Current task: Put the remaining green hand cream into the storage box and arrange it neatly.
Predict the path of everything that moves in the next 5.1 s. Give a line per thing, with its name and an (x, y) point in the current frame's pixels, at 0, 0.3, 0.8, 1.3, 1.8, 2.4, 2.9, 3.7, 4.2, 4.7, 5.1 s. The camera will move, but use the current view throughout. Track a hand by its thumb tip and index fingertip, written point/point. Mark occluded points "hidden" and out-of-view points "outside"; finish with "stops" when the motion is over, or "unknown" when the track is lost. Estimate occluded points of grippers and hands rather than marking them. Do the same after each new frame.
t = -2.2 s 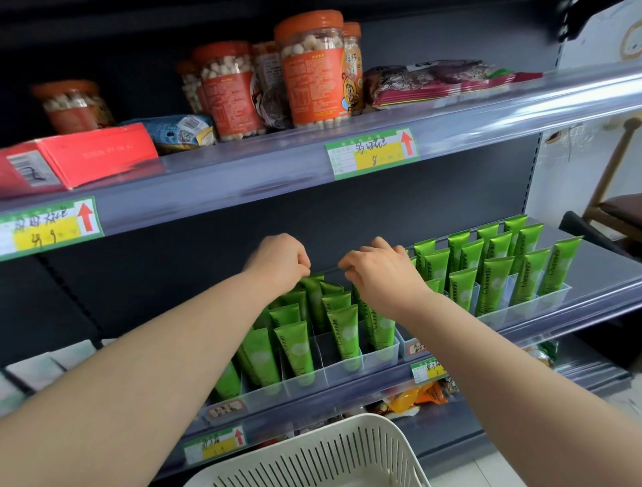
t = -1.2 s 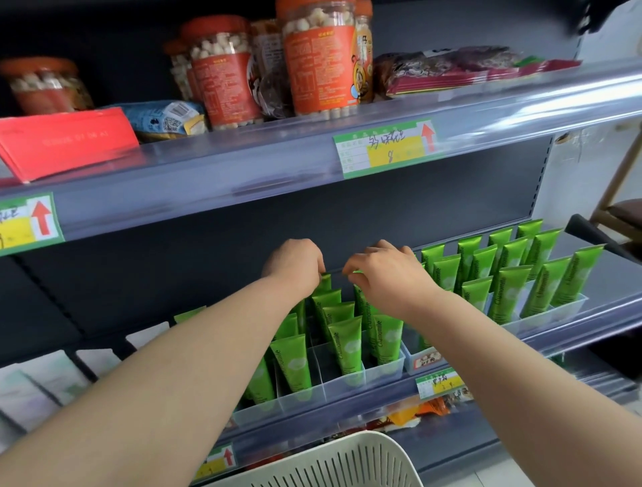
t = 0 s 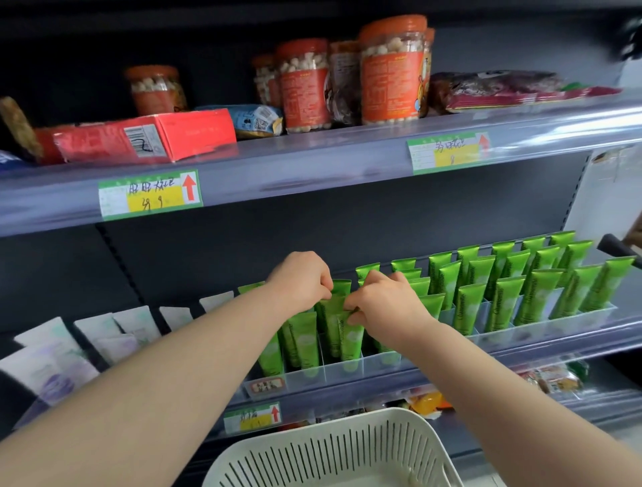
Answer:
left hand: (327, 291)/(330, 289) (329, 295)/(335, 292) (336, 278)/(336, 285) (313, 270)/(327, 272) (326, 264)/(338, 267) (344, 278)/(345, 278) (323, 277)/(327, 273) (320, 267)/(319, 258) (302, 275)/(304, 270) (286, 298)/(289, 296) (289, 300)/(296, 298)
right hand: (345, 311)/(344, 308) (345, 303)/(341, 302) (370, 282)/(356, 278) (364, 278)/(355, 276) (369, 277)/(357, 274) (371, 278)/(351, 266) (366, 275)/(351, 263) (348, 274)/(335, 274) (320, 278)/(312, 275) (306, 309)/(302, 311) (313, 311)/(308, 292)

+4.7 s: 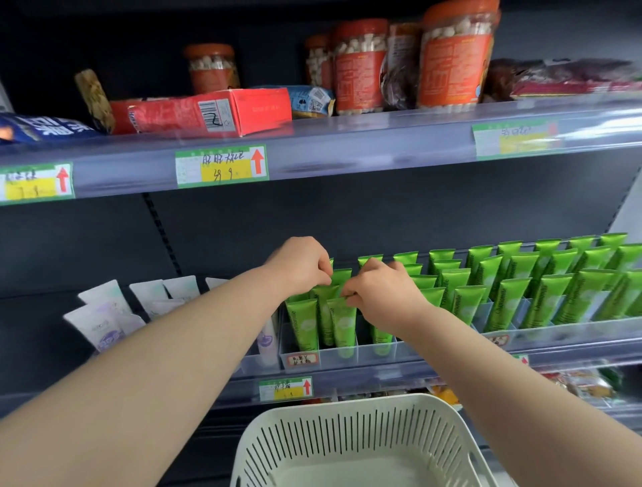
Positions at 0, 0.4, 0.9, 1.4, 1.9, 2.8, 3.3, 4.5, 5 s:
green hand cream tube: (326, 313) (329, 313) (340, 291) (340, 291) (340, 291) (340, 291) hidden hidden hidden
left hand: (327, 278)/(329, 276) (328, 280)/(334, 280) (334, 260)/(338, 265) (317, 258)/(328, 263) (328, 251)/(335, 248) (295, 253)/(301, 250) (277, 263)/(297, 258) (305, 282)/(302, 281) (303, 286)/(305, 283)
right hand: (347, 290)/(342, 292) (353, 292)/(348, 274) (358, 280)/(353, 267) (368, 266)/(358, 261) (363, 266)/(353, 260) (343, 260)/(325, 253) (306, 295)/(299, 296) (305, 296)/(300, 296) (312, 291)/(309, 286)

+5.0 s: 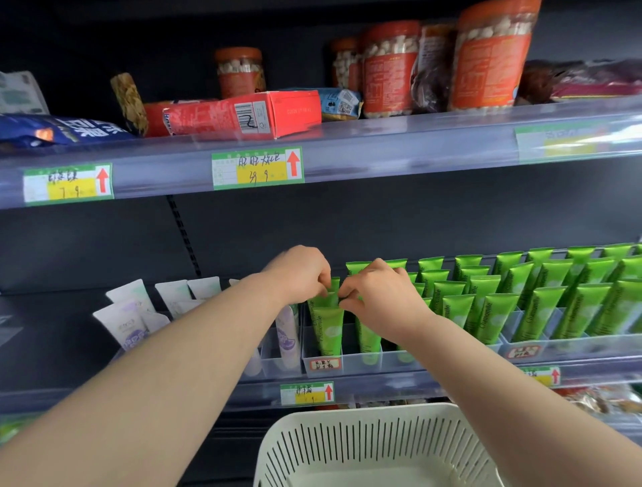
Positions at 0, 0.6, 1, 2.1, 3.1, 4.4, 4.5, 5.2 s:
white and purple tube: (287, 336) (287, 336) (287, 336) (287, 336) (274, 338) (256, 331) stops
white and purple tube: hidden hidden hidden hidden (170, 364) (166, 346) stops
left hand: (327, 289)/(329, 287) (315, 257)/(322, 259) (305, 264)/(314, 265) (279, 251)/(292, 253) (238, 313)/(237, 311) (158, 312)/(162, 319) (152, 311)/(151, 323) (113, 298)/(115, 291)
right hand: (338, 295)/(335, 289) (356, 280)/(341, 273) (359, 277)/(342, 270) (303, 276)/(300, 272) (279, 301)/(272, 293) (195, 302)/(197, 310) (196, 304)/(197, 312) (160, 308)/(161, 296)

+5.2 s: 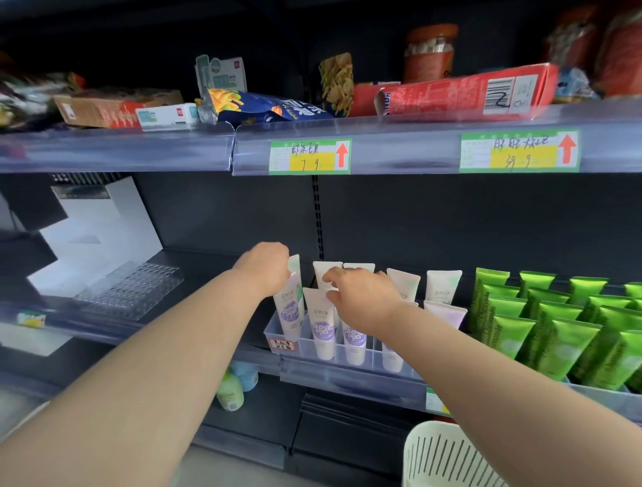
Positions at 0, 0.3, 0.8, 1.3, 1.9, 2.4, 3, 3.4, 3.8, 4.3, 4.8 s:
white and purple tube: (289, 306) (290, 307) (278, 314) stops
white tube with green label: (294, 273) (294, 273) (294, 273) (297, 286) stops
white tube with green label: (403, 285) (403, 285) (403, 285) (403, 285) (403, 285) (384, 286) (361, 288) (367, 287) (400, 281) stops
white tube with green label: (441, 288) (441, 288) (441, 288) (441, 288) (441, 288) (441, 288) (401, 289) (397, 288) (438, 291) (440, 289) (442, 281)
left hand: (283, 268)/(281, 262) (273, 275)/(282, 280) (273, 277)/(282, 275) (284, 259)/(294, 250) (283, 260)/(299, 260) (303, 252)/(318, 239) (347, 265)/(357, 266) (362, 263)/(366, 264) (395, 259)/(399, 249) (371, 249)/(379, 243) (298, 253)/(313, 242)
right hand: (331, 285)/(327, 274) (323, 285)/(318, 271) (325, 282)/(321, 272) (350, 277)/(329, 260) (338, 263)/(324, 249) (345, 256)/(333, 252) (414, 271)/(400, 267) (407, 269)/(398, 263) (452, 272)/(436, 261) (459, 276)/(447, 267) (352, 263)/(348, 253)

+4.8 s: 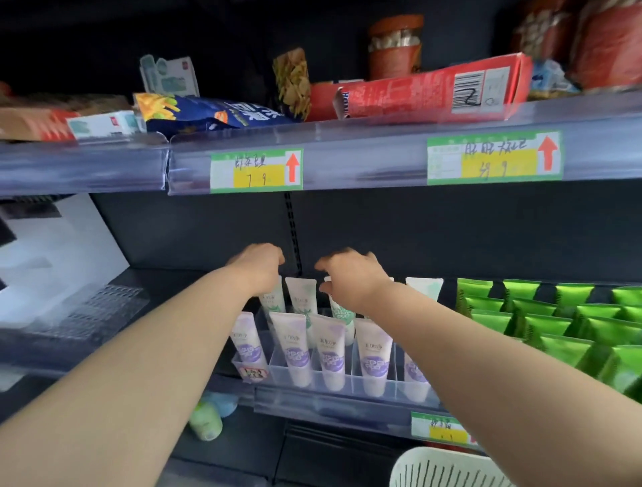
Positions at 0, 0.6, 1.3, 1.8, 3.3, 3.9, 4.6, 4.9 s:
left hand: (266, 271)/(283, 256) (254, 278)/(267, 277) (330, 279)/(337, 256) (471, 432)/(487, 411) (449, 427)/(461, 405) (459, 430)/(475, 400) (271, 430)/(265, 384) (252, 408)/(235, 371)
right hand: (325, 279)/(320, 268) (308, 281)/(312, 276) (376, 296)/(369, 280) (595, 472)/(562, 442) (565, 458)/(583, 396) (563, 461)/(573, 394) (353, 444)/(355, 381) (340, 432)/(343, 370)

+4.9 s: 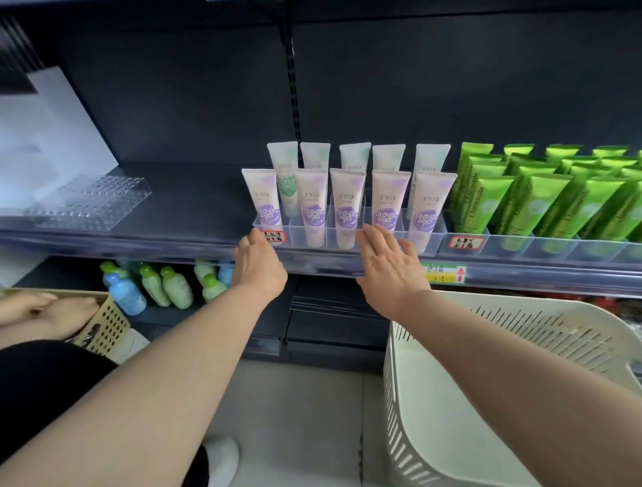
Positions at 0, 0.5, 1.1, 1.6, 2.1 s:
left hand: (275, 262)/(256, 234) (268, 259)/(250, 219) (269, 258)/(256, 218) (269, 260)/(263, 217) (290, 270)/(264, 222)
right hand: (357, 271)/(359, 223) (357, 269)/(358, 223) (361, 269)/(366, 225) (365, 269)/(372, 226) (366, 271)/(374, 223)

